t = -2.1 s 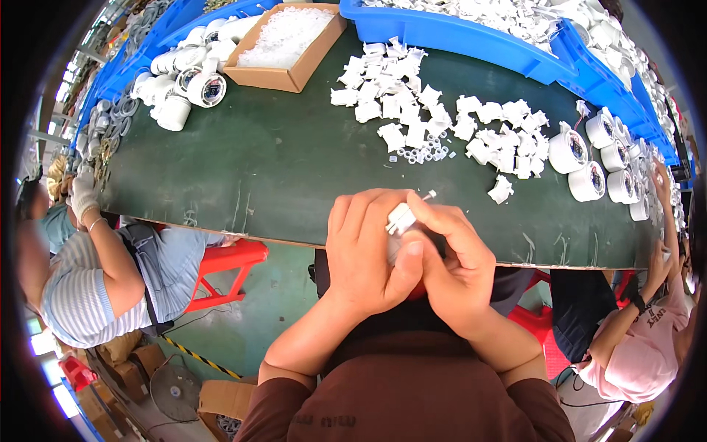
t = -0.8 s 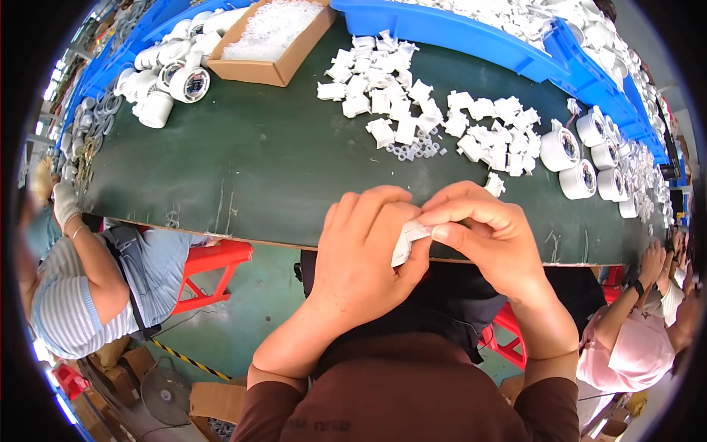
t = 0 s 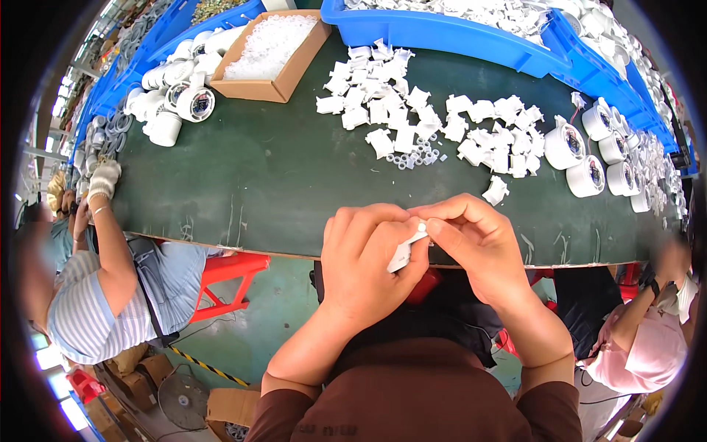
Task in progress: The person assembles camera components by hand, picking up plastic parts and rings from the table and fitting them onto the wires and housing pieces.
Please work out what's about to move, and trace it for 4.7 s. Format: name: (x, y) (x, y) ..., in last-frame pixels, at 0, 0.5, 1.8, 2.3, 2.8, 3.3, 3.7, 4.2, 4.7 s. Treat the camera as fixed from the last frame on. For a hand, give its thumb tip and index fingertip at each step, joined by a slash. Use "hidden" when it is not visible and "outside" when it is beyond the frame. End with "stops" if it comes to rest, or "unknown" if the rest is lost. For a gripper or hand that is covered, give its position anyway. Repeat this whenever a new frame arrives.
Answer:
white camera housing with wire: (400, 254) (243, 170) (172, 130) stops
white camera housing with wire: (585, 177) (585, 177) (410, 250) (417, 260) (417, 264) (419, 274) (386, 251) (398, 241) (400, 257)
small white plastic cover: (496, 191) (496, 191) (496, 191) (496, 191) (498, 195) (453, 230) (447, 248) (414, 229) (399, 233)
left hand: (412, 240)/(413, 226) (271, 200)/(236, 167) (421, 245)/(423, 219) (427, 247)/(428, 233) (427, 248)/(426, 237) (437, 262)/(435, 250) (398, 230)/(396, 212) (397, 241)/(404, 202) (408, 248)/(403, 214)
right hand: (431, 224)/(425, 216) (496, 206)/(508, 181) (443, 245)/(442, 228) (442, 251)/(443, 238) (491, 200)/(500, 189) (458, 239)/(457, 207) (445, 265)/(448, 218) (412, 254)/(415, 214) (410, 254)/(410, 221)

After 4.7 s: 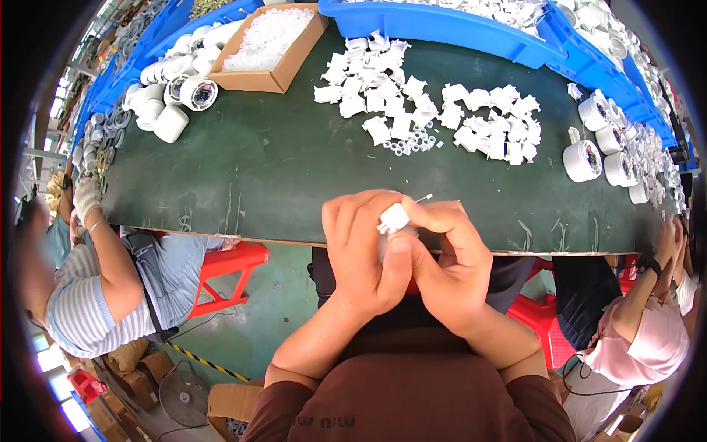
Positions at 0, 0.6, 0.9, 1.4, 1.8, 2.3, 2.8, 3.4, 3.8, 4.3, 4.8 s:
white camera housing with wire: (395, 238) (400, 230) (401, 230) (405, 223) (401, 226) (398, 221) (388, 230) (192, 125) stops
white camera housing with wire: (582, 160) (582, 160) (582, 160) (582, 160) (582, 160) (582, 160) (582, 160) (563, 170) (418, 214) (419, 227) (429, 236)
small white plastic cover: (395, 218) (416, 211) (417, 210) (413, 215) (410, 216) (404, 209) (401, 216) hidden hidden hidden hidden
small translucent ring: (440, 144) (440, 144) (442, 144) (418, 209) (417, 211) hidden hidden hidden hidden hidden hidden
left hand: (405, 232)/(399, 199) (413, 220)/(417, 198) (414, 220)/(416, 195) (412, 222)/(412, 200) (412, 223)/(406, 204) (410, 219)/(407, 198) (390, 219)/(388, 208) (364, 215)/(361, 179) (436, 223)/(422, 179) (424, 220)/(425, 203) (433, 229)/(436, 212)
right hand: (407, 240)/(406, 206) (455, 158)/(454, 149) (454, 151)/(454, 140) (434, 219)/(423, 206) (427, 212)/(417, 205) (424, 202)/(417, 191) (415, 208)/(403, 200) (544, 182)/(571, 152) (437, 255)/(441, 202) (450, 226)/(449, 205) (456, 225)/(451, 219)

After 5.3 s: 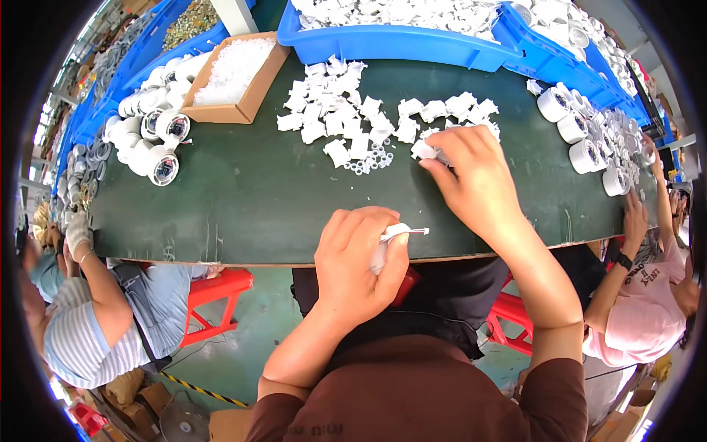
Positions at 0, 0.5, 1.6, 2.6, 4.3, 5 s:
white camera housing with wire: (383, 250) (357, 247) (360, 231) (359, 251) (380, 243) (295, 224)
small white plastic cover: (424, 150) (434, 165) (377, 221) (368, 235) (381, 231) (306, 209)
left hand: (392, 236)/(394, 225) (362, 227)/(362, 219) (362, 228)/(364, 197) (374, 244)/(368, 216) (388, 237)/(383, 216) (314, 215)/(300, 200)
right hand: (437, 163)/(436, 143) (450, 172)/(435, 154) (387, 242)/(376, 202) (393, 232)/(384, 224) (391, 228)/(388, 219) (460, 319)/(454, 313)

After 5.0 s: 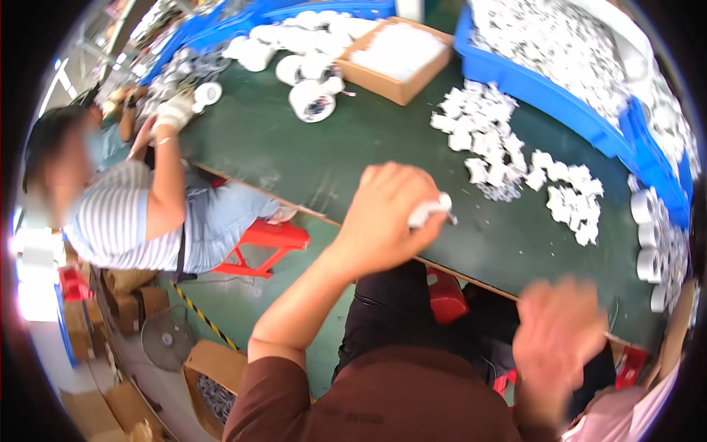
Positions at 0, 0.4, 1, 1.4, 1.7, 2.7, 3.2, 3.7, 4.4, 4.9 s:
white camera housing with wire: (424, 213) (310, 87) (311, 58) stops
white camera housing with wire: (643, 207) (643, 207) (643, 207) (643, 207) (639, 205) (610, 250) (488, 264) (483, 262) (475, 267) (474, 265)
white camera housing with wire: (648, 234) (648, 234) (648, 234) (648, 234) (648, 234) (628, 275) (618, 276) stops
white camera housing with wire: (648, 265) (648, 265) (648, 265) (648, 265) (648, 265) (640, 300) (630, 297) stops
left hand: (436, 213)/(434, 194) (324, 99)/(318, 80) (350, 110)/(319, 69) (458, 231)/(473, 189) (456, 224)/(472, 196) (465, 233)/(476, 210) (495, 283)/(506, 234) (495, 260)/(502, 242) (492, 256)/(495, 249) (487, 250)/(490, 248)
right hand: (539, 348)/(535, 342) (676, 312)/(678, 307) outside (635, 246)/(644, 243) (638, 218)/(653, 199) (596, 271)/(627, 240) (499, 296)/(525, 267) (518, 270)/(520, 259) (532, 257)/(534, 244) (565, 230)/(567, 212)

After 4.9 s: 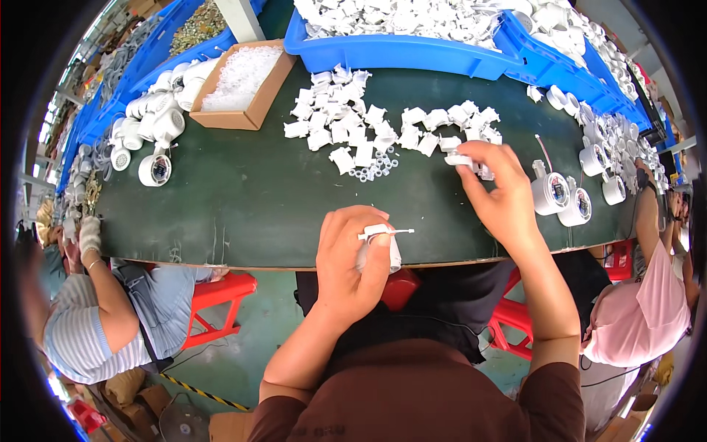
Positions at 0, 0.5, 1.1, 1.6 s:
white camera housing with wire: (378, 252) (388, 262) (374, 241) (374, 253)
small white plastic cover: (458, 160) (412, 219) (387, 234) (374, 233)
left hand: (378, 234)/(384, 230) (393, 243)/(397, 233) (371, 240)/(374, 207) (385, 249)/(374, 216)
right hand: (466, 174)/(458, 156) (419, 234)/(410, 198) (384, 254)/(384, 212) (387, 250)/(383, 213)

